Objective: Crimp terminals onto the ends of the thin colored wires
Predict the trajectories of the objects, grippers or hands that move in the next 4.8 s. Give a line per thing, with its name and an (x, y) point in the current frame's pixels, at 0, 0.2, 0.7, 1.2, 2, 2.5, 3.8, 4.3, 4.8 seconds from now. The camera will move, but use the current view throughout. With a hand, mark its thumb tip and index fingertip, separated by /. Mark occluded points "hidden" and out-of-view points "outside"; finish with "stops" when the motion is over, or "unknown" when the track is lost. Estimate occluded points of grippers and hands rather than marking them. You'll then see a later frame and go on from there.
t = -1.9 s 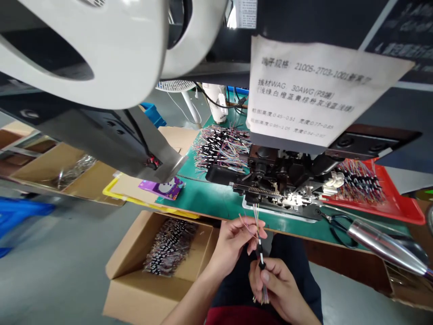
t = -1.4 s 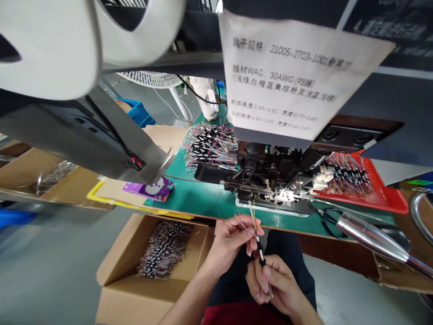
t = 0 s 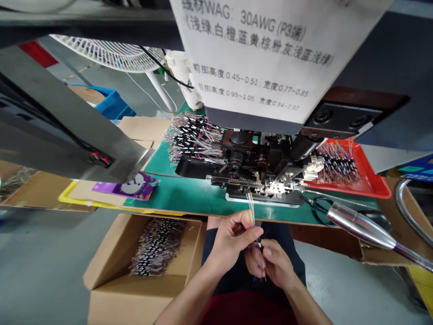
colored wire bundle with black sleeve: (258, 242) (255, 247) (260, 244) (257, 252) (264, 243) (260, 234) (263, 221) stops
left hand: (264, 228)/(244, 236) (264, 232)/(244, 241) (265, 237)/(257, 241) (265, 237)/(256, 246) (265, 238)/(261, 246) (266, 221)/(260, 228) (266, 206)/(263, 214) stops
right hand: (267, 247)/(266, 265) (284, 223)/(268, 226) (262, 232)/(267, 243) (272, 221)/(267, 222) (266, 221)/(261, 228) (266, 214)/(256, 222) (271, 194)/(261, 204) (272, 193)/(261, 209) (271, 195)/(263, 212)

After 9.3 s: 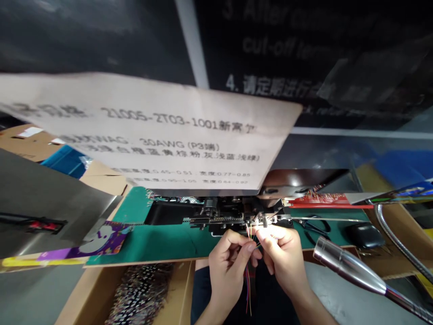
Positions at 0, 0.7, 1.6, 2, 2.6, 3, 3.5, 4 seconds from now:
right hand: (255, 228)/(247, 243) (256, 224)/(248, 243) (256, 226)/(245, 243) (249, 235)/(243, 243) (257, 226)/(247, 243) stops

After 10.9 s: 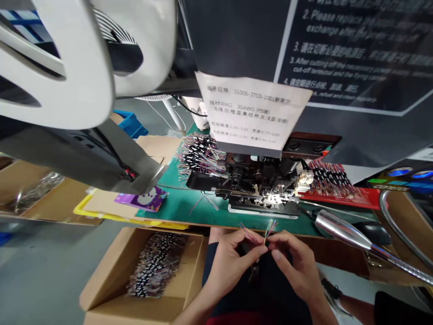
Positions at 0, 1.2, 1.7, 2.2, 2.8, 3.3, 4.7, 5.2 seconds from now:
colored wire bundle with black sleeve: (260, 250) (260, 247) (261, 250) (262, 248) (263, 245) (263, 243) (262, 227) (261, 226)
left hand: (266, 246)/(263, 247) (263, 243)/(258, 249) (267, 245)/(261, 254) (266, 244)/(258, 255) (267, 246)/(265, 251) (271, 237)/(264, 247) (264, 216)/(261, 223) (262, 214)/(259, 221)
right hand: (268, 252)/(264, 245) (262, 238)/(260, 246) (263, 240)/(256, 244) (264, 242)/(258, 240) (264, 231)/(259, 237) (265, 230)/(260, 240) (270, 204)/(262, 219) (270, 202)/(261, 218)

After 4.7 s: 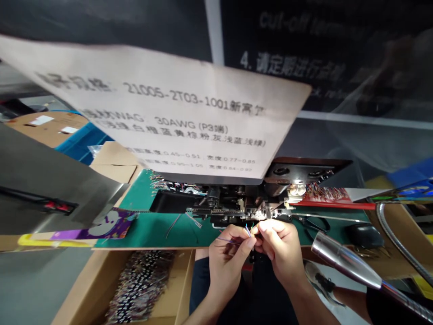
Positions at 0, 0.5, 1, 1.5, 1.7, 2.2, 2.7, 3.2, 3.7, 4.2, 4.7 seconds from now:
right hand: (259, 221)/(251, 238) (259, 218)/(250, 237) (255, 226)/(248, 237) (257, 219)/(246, 236) (257, 218)/(246, 236) (254, 224)/(253, 249) (257, 219)/(249, 239) (254, 224)/(247, 233) (257, 218)/(246, 236) stops

